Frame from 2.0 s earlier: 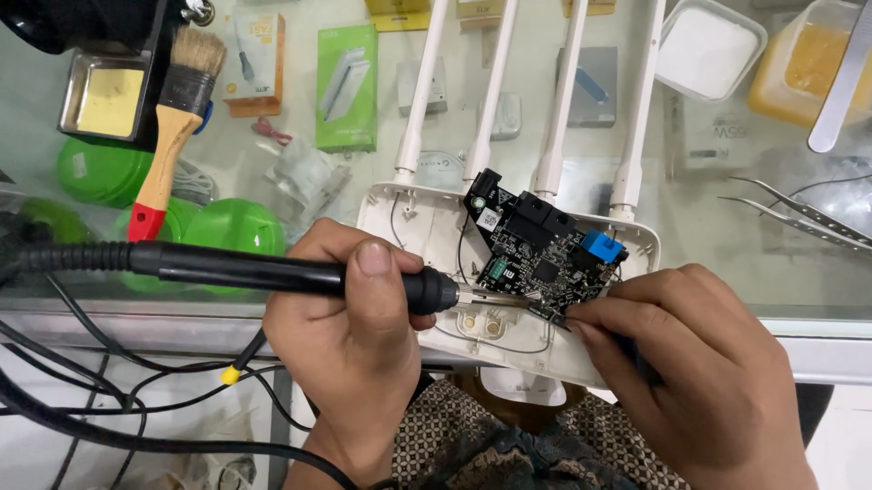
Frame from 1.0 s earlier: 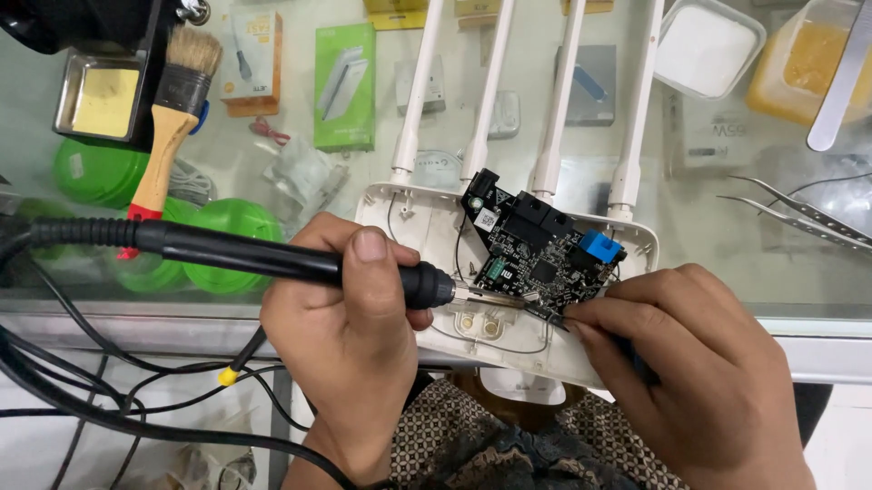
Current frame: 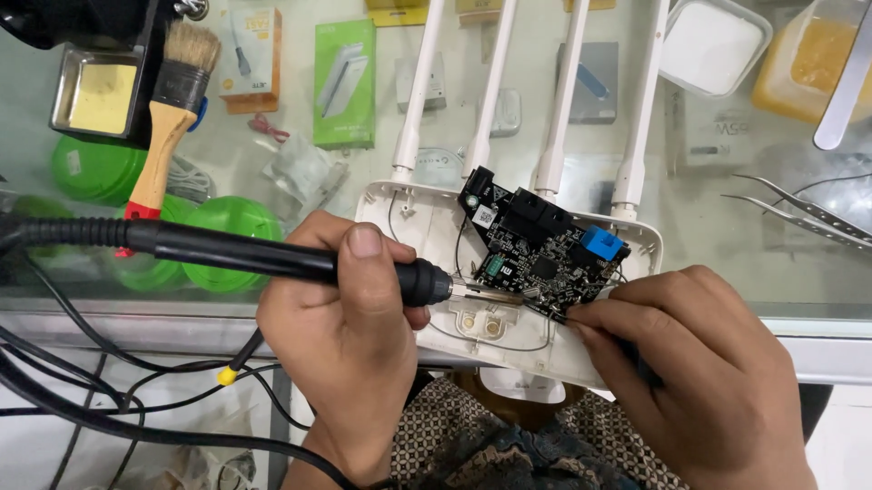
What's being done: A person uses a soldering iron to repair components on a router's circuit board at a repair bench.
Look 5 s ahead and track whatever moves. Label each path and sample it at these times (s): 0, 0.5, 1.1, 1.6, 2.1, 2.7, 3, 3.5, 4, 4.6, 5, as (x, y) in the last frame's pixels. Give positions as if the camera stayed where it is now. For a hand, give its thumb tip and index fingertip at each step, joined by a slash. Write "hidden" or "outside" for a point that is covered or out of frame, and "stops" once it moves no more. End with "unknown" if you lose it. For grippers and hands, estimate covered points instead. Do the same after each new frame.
black soldering iron: (316, 265) (315, 264) (311, 275) (340, 424) (375, 452) (394, 439) (396, 432) (394, 430) stops
left hand: (362, 229)/(400, 266) (359, 224)/(395, 264) (353, 239)/(390, 270) (369, 407)/(392, 365) (421, 418)/(424, 367) (424, 417)/(432, 377) (430, 415)/(438, 373) (425, 417)/(435, 367) (427, 419)/(438, 368) (423, 422)/(434, 370) (421, 420)/(432, 370)
right hand: (584, 321)/(582, 314) (581, 322)/(579, 312) (585, 319)/(579, 309) (595, 320)/(591, 309) (604, 318)/(601, 311) (598, 310)/(599, 304) stops

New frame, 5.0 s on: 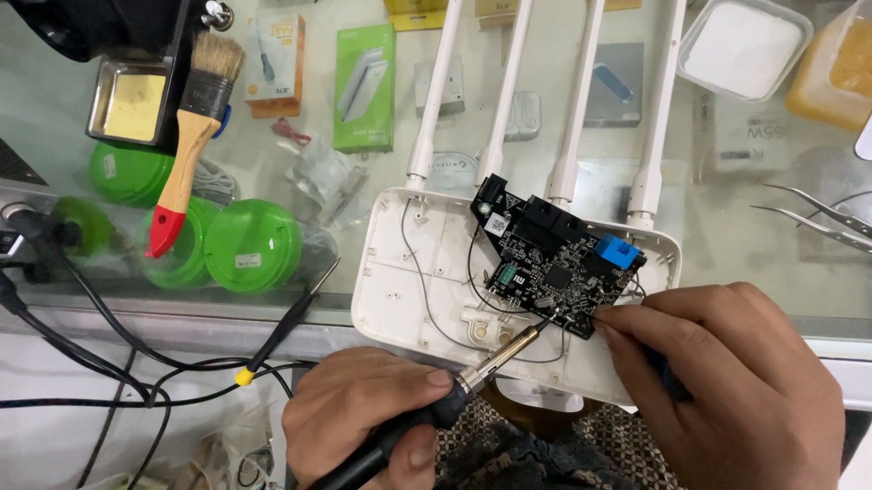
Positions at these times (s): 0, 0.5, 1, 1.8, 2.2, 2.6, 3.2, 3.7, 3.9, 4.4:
black soldering iron: (392, 434) (390, 434) (390, 437) (387, 441) (383, 441) (382, 440) (369, 438) (370, 442) (373, 437) (379, 439)
blue solder wire spool: (668, 376) (666, 380) hidden hidden hidden hidden hidden (836, 352) (826, 335) (822, 343)
left hand: (426, 426)/(438, 376) (427, 421)/(439, 374) (428, 421)/(440, 378) (424, 422)/(437, 382) (419, 420)/(432, 384) (416, 418)/(432, 383) (415, 412)/(430, 372) (422, 409)/(435, 359) stops
right hand: (612, 316)/(609, 313) (607, 325)/(609, 317) (600, 318)/(593, 311) (594, 317)/(586, 314) (596, 318)/(586, 316) (596, 317)/(585, 316) (597, 318)/(590, 317) (754, 306)/(760, 289) (750, 291)/(758, 275) (742, 285)/(753, 268)

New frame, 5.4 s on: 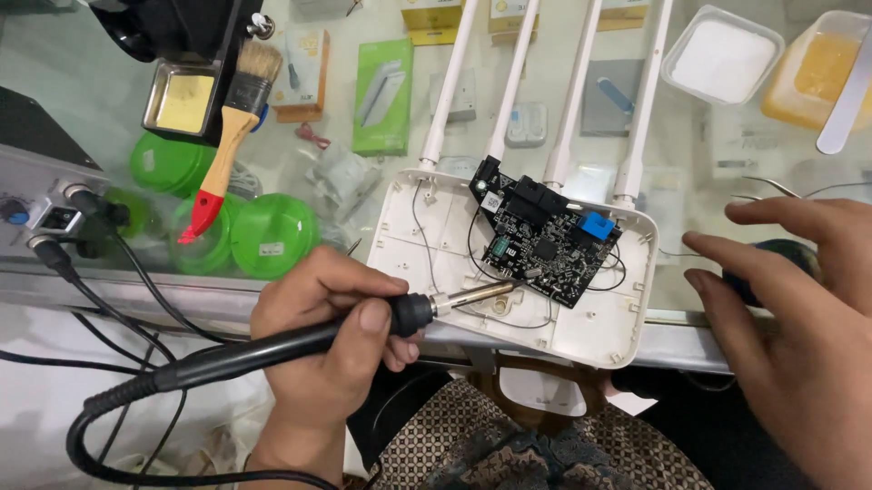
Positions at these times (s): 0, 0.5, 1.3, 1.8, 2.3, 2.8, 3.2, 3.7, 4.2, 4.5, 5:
black soldering iron: (320, 338) (344, 324) (343, 325) (336, 329) (342, 325) (336, 342) (349, 345) (343, 345) (347, 344) stops
left hand: (387, 303)/(399, 290) (390, 280)/(407, 289) (395, 283)/(409, 288) (388, 290)/(402, 292) (397, 287)/(409, 288) (387, 301)/(400, 300) (401, 306)/(412, 300) (389, 310)/(402, 304) (400, 307)/(414, 302) stops
right hand: (703, 263)/(694, 238) (572, 380)/(683, 238) (567, 367)/(686, 220) (569, 366)/(684, 222) (571, 360)/(690, 225) stops

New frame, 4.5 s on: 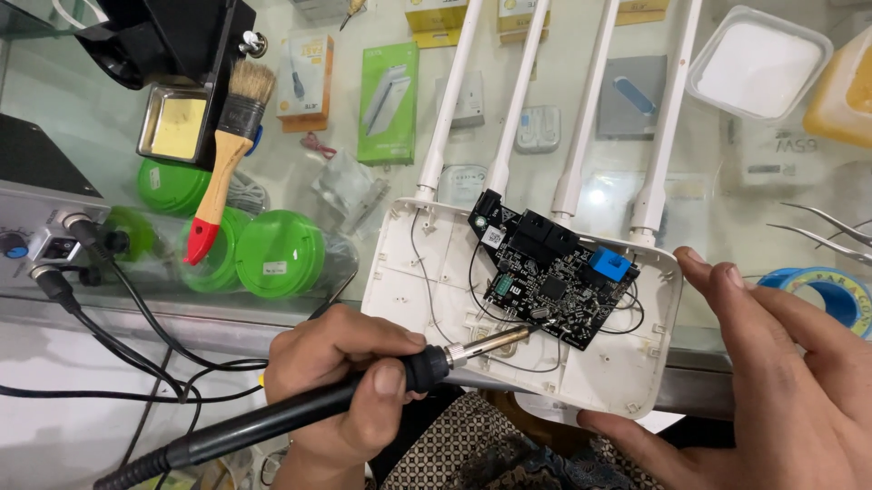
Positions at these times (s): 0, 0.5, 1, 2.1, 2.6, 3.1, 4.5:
black soldering iron: (338, 399) (342, 401) (342, 401) (356, 423) (357, 422) (361, 424) (313, 293)
left hand: (394, 359)/(413, 345) (392, 362)/(410, 344) (392, 366)/(410, 347) (397, 391)/(416, 362) (398, 390)/(416, 361) (404, 392)/(421, 365) (328, 262)/(353, 266)
right hand: (589, 403)/(726, 263) (589, 403)/(726, 263) (587, 402)/(728, 264) (591, 403)/(732, 262) (590, 404)/(729, 261) (589, 405)/(726, 261) (567, 332)/(672, 189)

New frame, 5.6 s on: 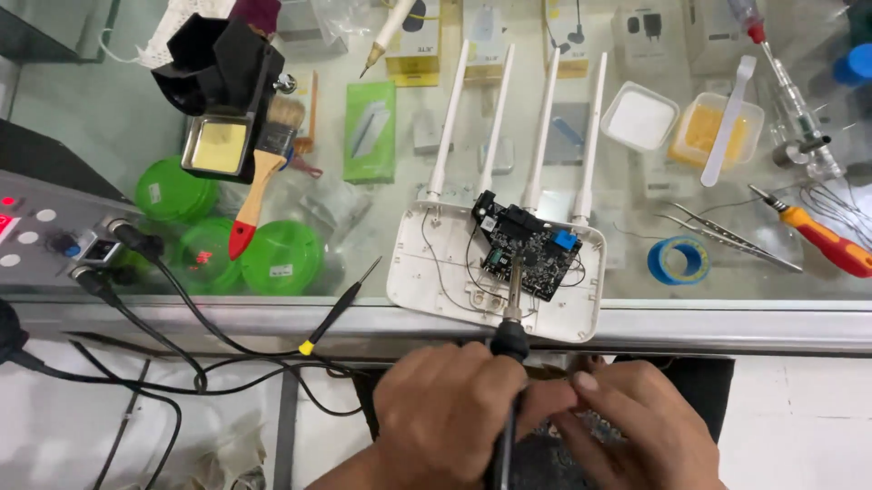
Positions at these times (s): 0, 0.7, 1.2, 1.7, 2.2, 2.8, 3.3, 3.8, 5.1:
black soldering iron: (507, 388) (590, 401) (716, 312) (696, 306) (697, 306) (699, 308) (697, 311) stops
left hand: (537, 385)/(508, 363) (586, 404)/(602, 430) (467, 300)/(471, 275) (469, 283)/(484, 275) (487, 287)/(488, 279) (485, 285)/(480, 284) (489, 277)/(490, 282) stops
right hand: (561, 405)/(580, 369) (613, 413)/(588, 396) (732, 314)/(705, 292) (703, 295)/(681, 286) (707, 302)/(684, 288) (707, 304)/(684, 292) (708, 306)/(682, 294) (700, 309)/(674, 294) (699, 307)/(679, 291)

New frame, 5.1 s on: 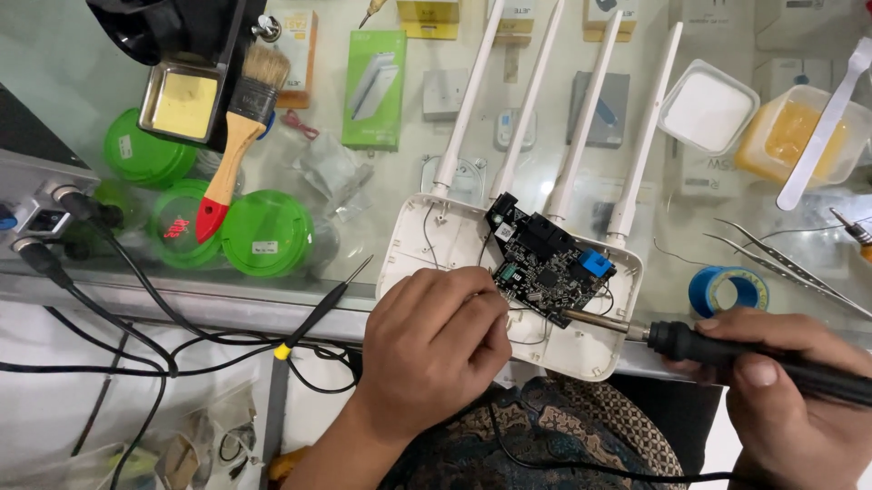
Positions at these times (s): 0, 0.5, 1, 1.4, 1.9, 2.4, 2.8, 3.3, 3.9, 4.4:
left hand: (494, 304)/(498, 310) (501, 298)/(500, 313) (509, 303)/(500, 318) (498, 309)/(505, 325) (505, 304)/(504, 322) (502, 306)/(506, 330) stops

